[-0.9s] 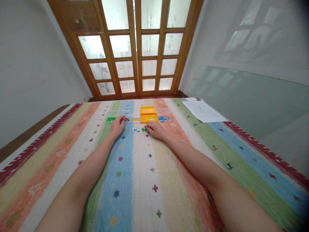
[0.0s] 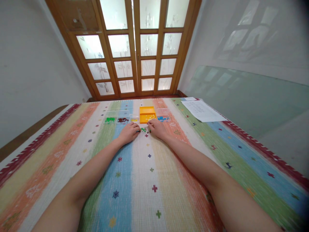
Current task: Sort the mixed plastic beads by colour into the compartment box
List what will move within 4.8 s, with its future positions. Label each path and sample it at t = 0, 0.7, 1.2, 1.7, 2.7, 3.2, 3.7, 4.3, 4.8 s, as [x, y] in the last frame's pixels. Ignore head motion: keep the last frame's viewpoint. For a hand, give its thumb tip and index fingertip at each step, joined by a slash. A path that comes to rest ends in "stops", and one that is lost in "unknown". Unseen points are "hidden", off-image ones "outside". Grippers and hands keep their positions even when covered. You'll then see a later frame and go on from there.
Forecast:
dark red bead: hidden [137, 128] [126, 119] [121, 119] hidden hidden hidden hidden hidden
left hand: [139, 132]/[142, 132] [137, 129]/[138, 129] [125, 121]/[126, 120] [121, 121]/[122, 117] [144, 137]/[147, 133] [141, 133]/[143, 132] [141, 134]/[144, 133] [148, 143]/[153, 135] [145, 137]/[148, 134]

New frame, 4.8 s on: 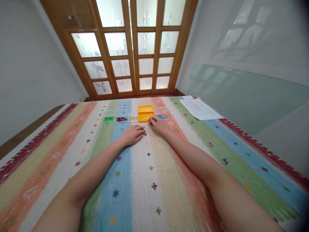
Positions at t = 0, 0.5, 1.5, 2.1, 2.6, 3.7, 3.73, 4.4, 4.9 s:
green bead: hidden hidden hidden hidden hidden [122, 124] [122, 124] [117, 118] [114, 118]
left hand: [144, 136]/[147, 133] [140, 133]/[143, 132] [140, 131]/[143, 132] [142, 133]/[145, 133] [133, 124]/[136, 123] [122, 125]/[122, 126] [122, 126]/[122, 126] [119, 118]/[119, 118] [114, 118]/[115, 117]

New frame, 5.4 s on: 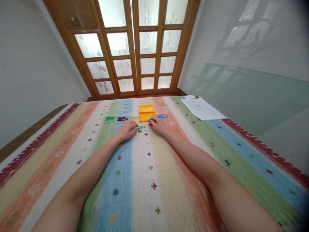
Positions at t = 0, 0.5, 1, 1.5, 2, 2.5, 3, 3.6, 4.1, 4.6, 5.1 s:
dark red bead: hidden [141, 128] [133, 122] [121, 117] hidden hidden hidden hidden hidden hidden hidden
green bead: hidden hidden hidden hidden hidden hidden hidden [135, 127] [135, 123] [130, 120] [115, 117]
left hand: [136, 128]/[138, 128] [141, 133]/[143, 133] [132, 124]/[134, 124] [121, 118]/[122, 116] [135, 128]/[136, 128] [137, 130]/[138, 129] [135, 130]/[137, 130] [135, 129]/[136, 130] [135, 125]/[135, 125] [131, 120]/[131, 120] [116, 116]/[116, 116]

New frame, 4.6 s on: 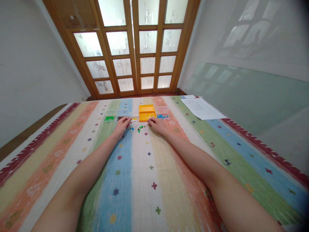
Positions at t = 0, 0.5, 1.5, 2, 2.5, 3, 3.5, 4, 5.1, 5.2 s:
green bead: [130, 119] [114, 116] hidden hidden hidden hidden hidden hidden hidden hidden
green bead: hidden hidden [139, 131] [139, 131] [139, 130] [139, 131] [138, 128] [134, 122] [132, 120] [132, 120]
left hand: [131, 119]/[131, 120] [116, 116]/[116, 115] [126, 120]/[129, 120] [138, 132]/[142, 131] [138, 133]/[142, 133] [139, 132]/[141, 132] [138, 129]/[139, 130] [134, 124]/[136, 124] [131, 122]/[133, 120] [131, 122]/[133, 119]

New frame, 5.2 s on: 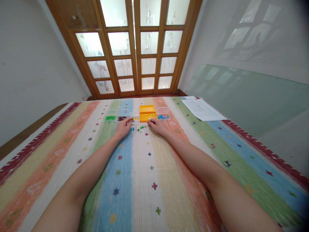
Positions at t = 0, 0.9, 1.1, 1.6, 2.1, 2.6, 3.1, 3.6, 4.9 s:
green bead: [132, 120] hidden hidden hidden hidden hidden hidden hidden [129, 115]
left hand: [131, 122]/[133, 119] [132, 123]/[134, 121] [134, 121]/[135, 119] [137, 120]/[136, 120] [138, 120]/[135, 120] [136, 119]/[135, 121] [136, 119]/[136, 119] [138, 119]/[137, 121] [127, 116]/[130, 115]

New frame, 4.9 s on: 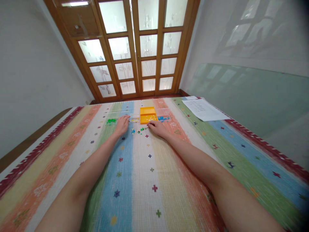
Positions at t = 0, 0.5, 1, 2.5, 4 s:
green bead: [129, 117] [108, 119] hidden hidden hidden
dark red bead: hidden hidden hidden [143, 129] [123, 120]
left hand: [127, 119]/[131, 117] [106, 120]/[109, 117] [123, 123]/[126, 120] [141, 129]/[142, 130] [123, 121]/[124, 121]
right hand: [150, 125]/[147, 127] [150, 125]/[147, 127] [148, 127]/[146, 128] [146, 131]/[145, 130] [146, 130]/[146, 131]

